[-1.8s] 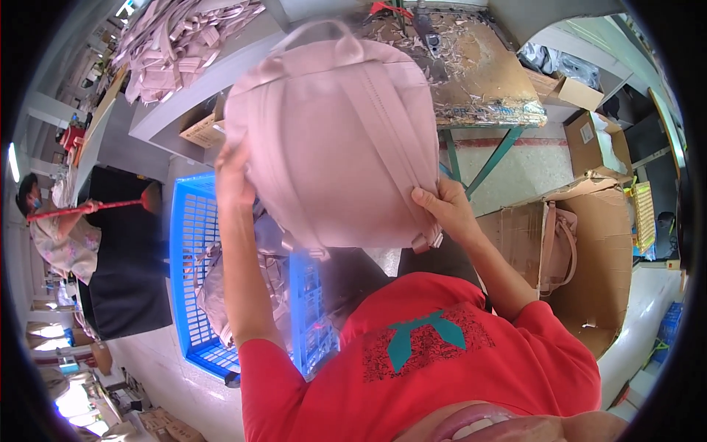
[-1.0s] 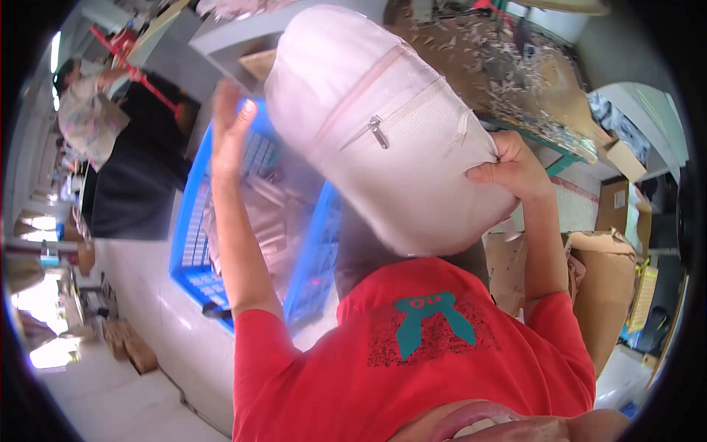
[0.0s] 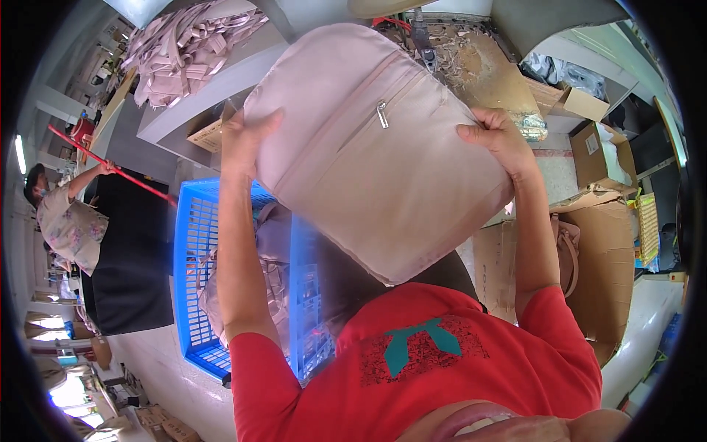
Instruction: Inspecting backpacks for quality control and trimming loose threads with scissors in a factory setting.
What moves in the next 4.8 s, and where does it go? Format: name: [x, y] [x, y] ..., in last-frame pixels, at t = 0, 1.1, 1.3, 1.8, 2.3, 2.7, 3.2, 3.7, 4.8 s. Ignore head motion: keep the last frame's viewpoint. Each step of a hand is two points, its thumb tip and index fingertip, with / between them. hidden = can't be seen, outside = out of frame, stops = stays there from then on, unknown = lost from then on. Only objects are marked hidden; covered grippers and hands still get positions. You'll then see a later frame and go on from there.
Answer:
pink backpack: [376, 152] [310, 185] [299, 201] [306, 178] [320, 178] [334, 247] [302, 196] [394, 206] [353, 163]
left hand: [281, 115]/[271, 100] [182, 217]/[207, 189] [177, 237]/[193, 209] [185, 215]/[201, 188] [208, 213]/[211, 194] [264, 246]/[260, 218] [197, 233]/[203, 213] [263, 193]/[272, 173] [240, 109]/[245, 105]
right hand: [459, 132]/[454, 126] [436, 181]/[430, 153] [429, 161]/[419, 145] [427, 122]/[419, 117] [437, 123]/[430, 115] [306, 220]/[296, 195] [406, 252]/[395, 236] [490, 205]/[486, 189] [450, 103]/[449, 105]

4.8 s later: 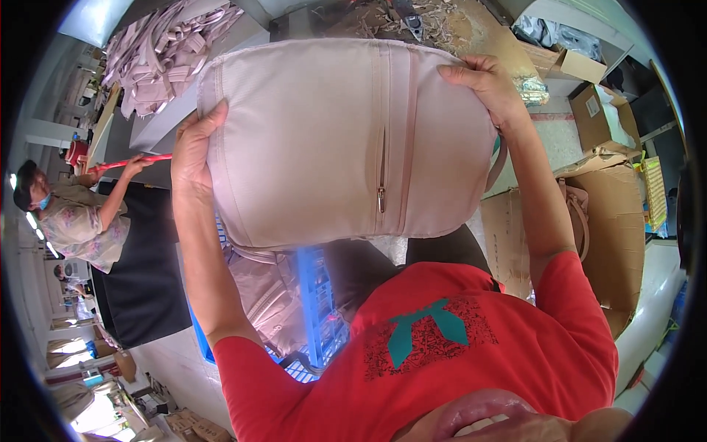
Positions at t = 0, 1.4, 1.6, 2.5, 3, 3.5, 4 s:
pink backpack: [348, 144] [371, 133] [376, 134] [432, 168] [530, 211] hidden hidden
left hand: [222, 104]/[228, 99] [259, 79]/[267, 76] [267, 79]/[274, 76] [379, 79]/[369, 75] [481, 159]/[478, 152] [436, 203]/[430, 182] [299, 243]/[299, 246]
right hand: [444, 71]/[443, 73] [482, 79]/[482, 83] [488, 85]/[489, 90] [546, 169]/[538, 163] [624, 247]/[624, 230] [609, 280]/[610, 271] [565, 252]/[566, 246]

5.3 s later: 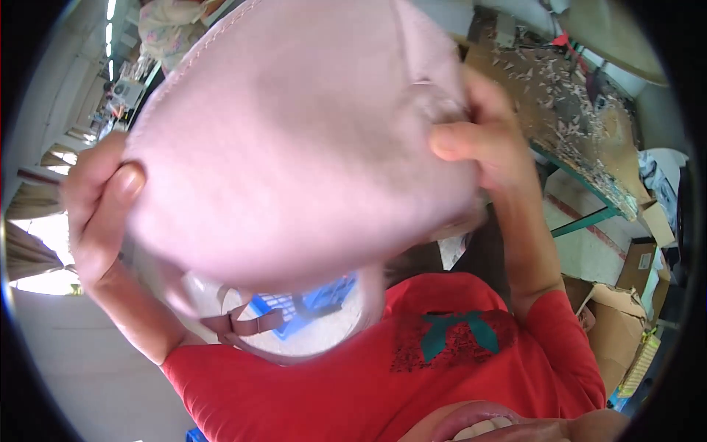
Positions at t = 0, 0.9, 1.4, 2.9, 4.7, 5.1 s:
pink backpack: [304, 144] [525, 159] [438, 162] [488, 145] [571, 123] [579, 128]
left hand: [149, 170]/[154, 158] [409, 145]/[379, 71] [386, 151]/[384, 123] [417, 102]/[411, 99] [507, 37]/[504, 34] [411, 85]/[418, 72]
right hand: [425, 149]/[399, 97] [541, 206]/[543, 176] [488, 189]/[498, 140] [506, 191]/[512, 145] [546, 170]/[544, 162] [522, 196]/[523, 183]

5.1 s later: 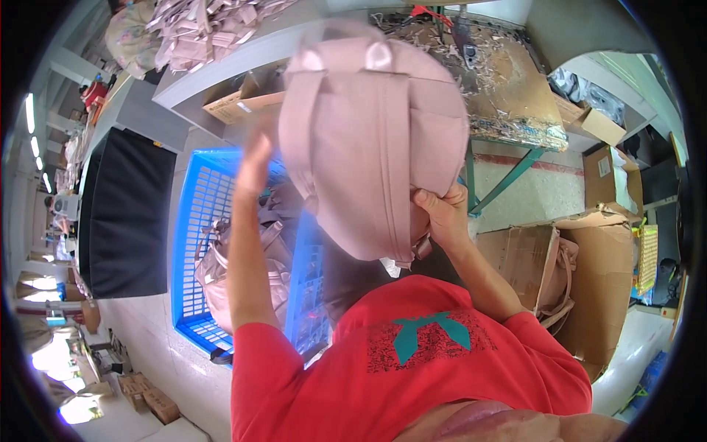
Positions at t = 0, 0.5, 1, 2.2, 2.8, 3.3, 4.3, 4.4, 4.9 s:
pink backpack: [372, 144] [327, 164] [341, 152] [349, 94] [350, 112] [248, 263] [364, 178] [377, 170] [400, 156]
left hand: [271, 137]/[280, 117] [237, 173]/[235, 157] [227, 166]/[227, 138] [237, 32]/[233, 20] [236, 49]/[230, 33] [210, 323]/[186, 307] [290, 109]/[283, 93] [306, 91]/[300, 76] [343, 63]/[335, 53]
right hand: [418, 196]/[414, 182] [468, 220]/[473, 167] [439, 153]/[437, 146] [442, 112]/[437, 100] [450, 142]/[448, 132] [302, 217]/[295, 176] [477, 185]/[469, 147] [490, 173]/[478, 142] [507, 153]/[493, 132]

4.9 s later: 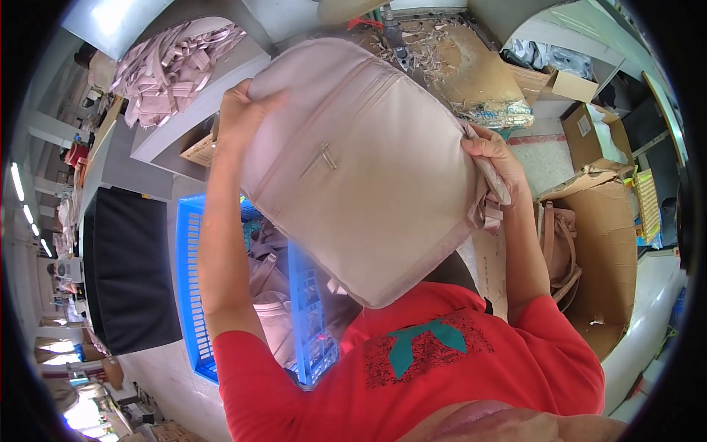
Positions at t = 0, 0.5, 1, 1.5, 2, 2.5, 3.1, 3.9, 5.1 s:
pink backpack: [359, 171] [356, 165] [368, 171] [373, 173] [378, 180] [363, 230] [337, 220] [342, 164] [278, 237]
left hand: [287, 94]/[279, 85] [286, 87]/[277, 80] [304, 94]/[295, 85] [308, 103]/[295, 94] [320, 115]/[302, 102] [339, 194]/[338, 138] [307, 199]/[302, 183] [317, 91]/[310, 89] [188, 272]/[186, 251]
right hand: [466, 143]/[450, 124] [462, 136]/[446, 121] [477, 155]/[461, 136] [484, 165]/[469, 142] [495, 177]/[476, 150] [409, 202]/[370, 169] [448, 138]/[433, 126] [420, 121]/[406, 132] [390, 239]/[368, 190]

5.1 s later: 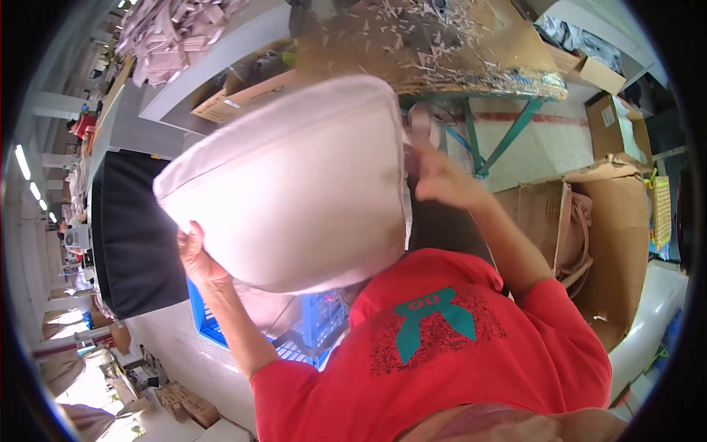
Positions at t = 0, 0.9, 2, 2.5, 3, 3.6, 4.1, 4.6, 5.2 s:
pink backpack: [293, 188] [386, 144] [343, 159] [354, 136] [384, 109] [385, 112] [372, 113] [373, 111] [540, 161]
left hand: [192, 226]/[192, 203] [336, 82]/[329, 78] [233, 154]/[230, 140] [212, 145]/[215, 137] [255, 88]/[253, 83] [257, 95]/[254, 91] [238, 101]/[238, 102] [239, 91]/[237, 93] [432, 186]/[434, 175]
right hand: [417, 194]/[393, 142] [451, 124]/[436, 113] [440, 177]/[456, 137] [480, 102]/[479, 97] [497, 68]/[494, 65] [491, 63]/[487, 60] [471, 50]/[467, 46] [477, 48]/[472, 46] [641, 178]/[639, 151]

